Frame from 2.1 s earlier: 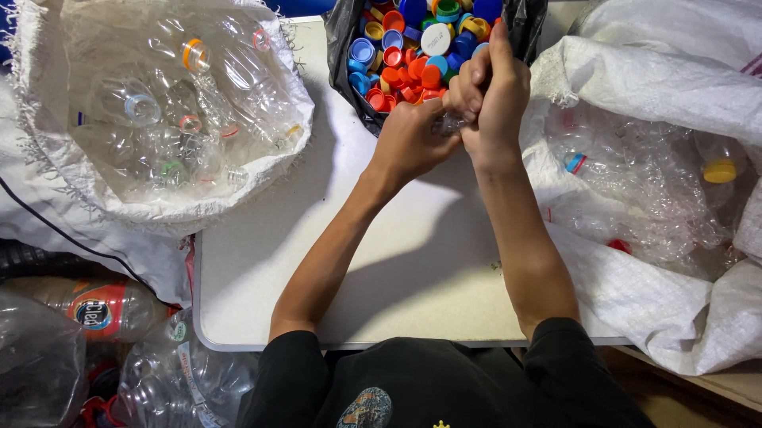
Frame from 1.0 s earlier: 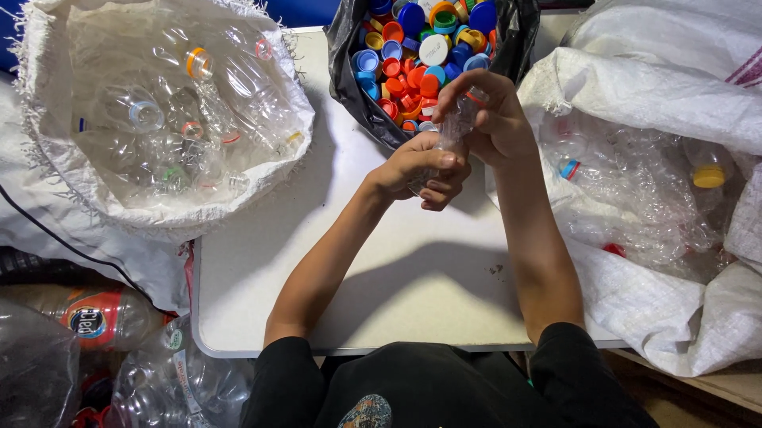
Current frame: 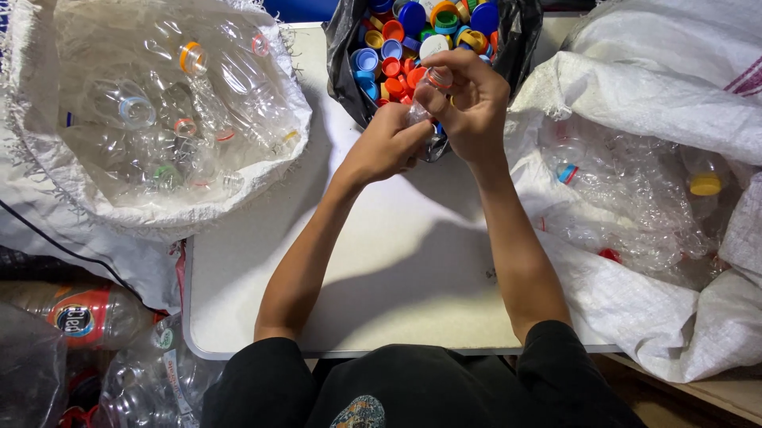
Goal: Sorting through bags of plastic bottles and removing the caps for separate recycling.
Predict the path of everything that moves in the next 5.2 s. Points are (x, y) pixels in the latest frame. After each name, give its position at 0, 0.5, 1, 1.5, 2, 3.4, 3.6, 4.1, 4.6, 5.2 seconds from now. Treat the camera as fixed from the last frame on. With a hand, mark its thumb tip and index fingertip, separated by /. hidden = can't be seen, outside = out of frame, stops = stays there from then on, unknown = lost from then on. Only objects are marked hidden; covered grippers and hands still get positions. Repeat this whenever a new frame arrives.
clear bottle with red neck ring: (423, 109) (435, 142) (427, 119) (415, 123) (442, 122) (244, 143) (145, 143) (55, 103) (45, 121) (52, 107)
left hand: (431, 127)/(415, 143) (436, 162)/(408, 164) (431, 133)/(418, 127) (417, 118)/(410, 106) (435, 138)/(425, 125) (279, 160)/(247, 117) (194, 154)/(129, 119) (30, 93)/outside (91, 116)/outside (136, 117)/outside
right hand: (423, 91)/(431, 65) (439, 102)/(460, 111) (441, 80)/(453, 105) (421, 98)/(440, 120) (424, 131)/(444, 134) (278, 140)/(267, 119) (189, 132)/(178, 106) (91, 77)/(60, 56) (67, 79)/(23, 77) (76, 79)/(22, 64)

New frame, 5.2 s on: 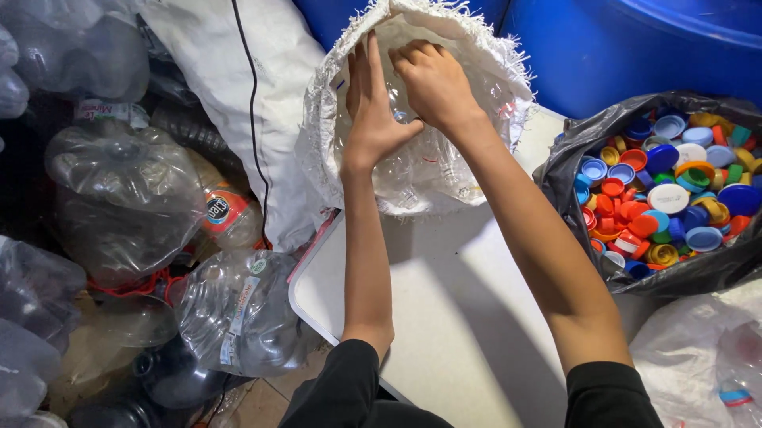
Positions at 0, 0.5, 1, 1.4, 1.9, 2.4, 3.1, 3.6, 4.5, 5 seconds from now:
clear bottle with red neck ring: (393, 89) (434, 100) (495, 117) stops
clear bottle with yellow neck ring: hidden hidden hidden hidden outside outside (702, 350) (694, 343) (667, 358) (678, 329)
mustard yellow bottle cap: hidden hidden hidden hidden outside hidden hidden hidden hidden (725, 304)
left hand: (424, 121)/(366, 35) (487, 105)/(498, 68) (728, 385)/(761, 382) outside (755, 413)/outside (733, 405)/outside (705, 348)/(707, 308) (715, 348)/(714, 309) (669, 306)/(667, 342) (682, 340)/(707, 301)
right hand: (410, 78)/(392, 54) (520, 131)/(512, 95) outside outside outside outside outside outside (745, 300)/(756, 328) (727, 304)/(749, 314)

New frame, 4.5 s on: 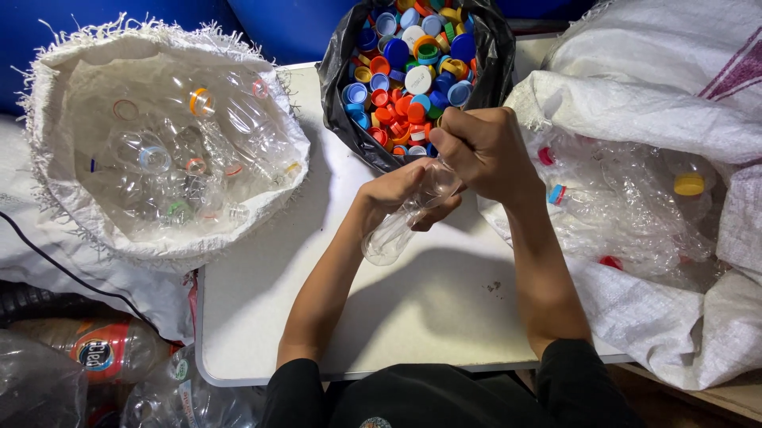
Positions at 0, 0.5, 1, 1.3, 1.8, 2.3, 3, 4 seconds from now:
clear bottle with yellow neck ring: (411, 212) (399, 186) (391, 192) (388, 204) (386, 211) (380, 213) (378, 248) (385, 240)
mustard yellow bottle cap: hidden (438, 136) (437, 141) (439, 143) (423, 143) (436, 137) (434, 131) (429, 116)
left hand: (423, 162)/(452, 185) (443, 181)/(444, 138) (431, 178)/(442, 147) (420, 174)/(442, 146) (428, 185)/(430, 159) (427, 205)/(424, 169) (430, 232)/(425, 210) (414, 118)/(415, 109)
right hand: (438, 125)/(463, 138) (437, 135)/(457, 130) (435, 149)/(439, 131) (444, 158)/(439, 131) (425, 157)/(424, 136) (439, 155)/(449, 112) (427, 144)/(429, 125) (426, 132)/(437, 113)

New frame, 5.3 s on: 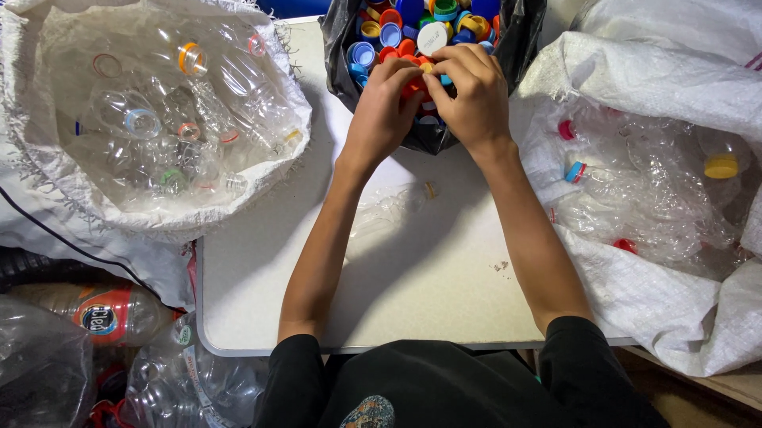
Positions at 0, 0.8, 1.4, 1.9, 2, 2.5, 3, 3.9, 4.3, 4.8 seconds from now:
clear bottle with yellow neck ring: (383, 216) (385, 219) (403, 179) (434, 116) (439, 114) (466, 126) (477, 126) (493, 127) (497, 128) (486, 157)
mustard yellow bottle cap: (427, 68) (426, 77) hidden hidden hidden (422, 84) stops
left hand: (418, 96)/(420, 71) (413, 208)/(428, 178) (430, 163)/(429, 111) (421, 167)/(423, 96) (425, 170)/(426, 98) (456, 172)/(452, 110) (468, 166)/(463, 114) (487, 166)/(462, 111) (495, 158)/(464, 110) (449, 184)/(486, 176)
right hand: (427, 77)/(434, 69) (431, 95)/(430, 90) (425, 103)/(421, 90) (467, 93)/(481, 45) (476, 83)/(498, 32) (513, 81)/(484, 83) (511, 74)/(509, 93) (511, 63)/(514, 92) (501, 57)/(507, 88) (510, 80)/(513, 104)

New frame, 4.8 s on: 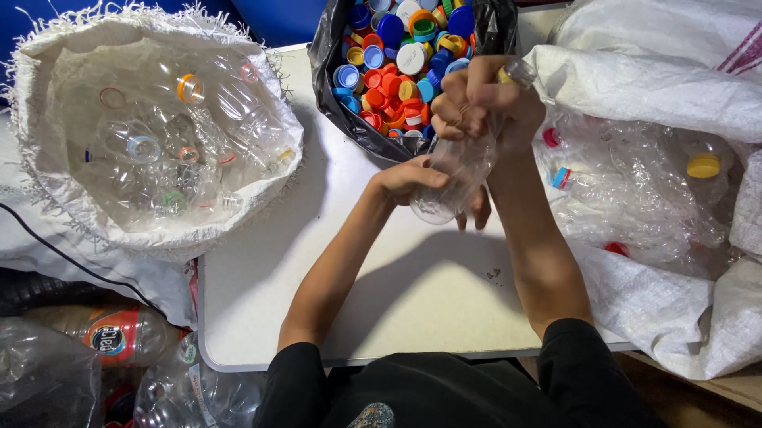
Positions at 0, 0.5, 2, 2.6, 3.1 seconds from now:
clear bottle with yellow neck ring: (467, 155) (471, 178) (481, 196) (443, 156) (431, 115)
left hand: (438, 184)/(476, 176) (436, 223)/(462, 218) (457, 224)/(477, 241) (448, 200)/(450, 180) (437, 122)/(418, 110)
right hand: (488, 81)/(493, 104) (493, 152)/(499, 154) (553, 108)/(524, 122) (425, 111)/(437, 125) (409, 75)/(416, 99)

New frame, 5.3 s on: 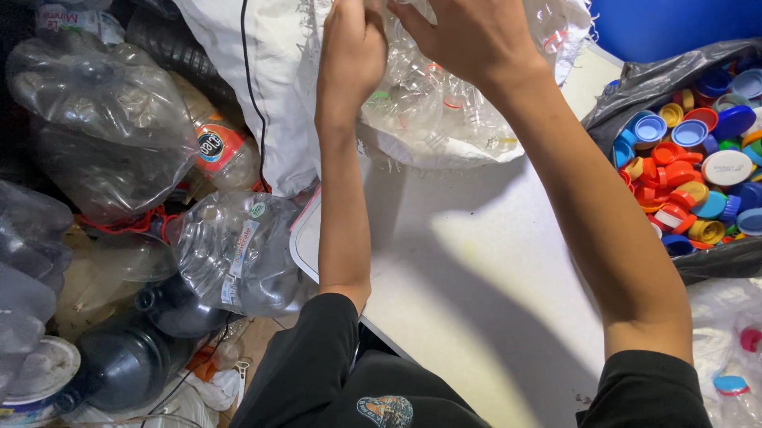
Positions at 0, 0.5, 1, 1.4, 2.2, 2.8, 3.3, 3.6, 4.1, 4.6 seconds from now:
clear bottle with yellow neck ring: (402, 48) (389, 40) (390, 55) (403, 55) (437, 15) stops
left hand: (370, 6)/(368, 0) outside outside outside (719, 161)/outside outside outside outside outside outside

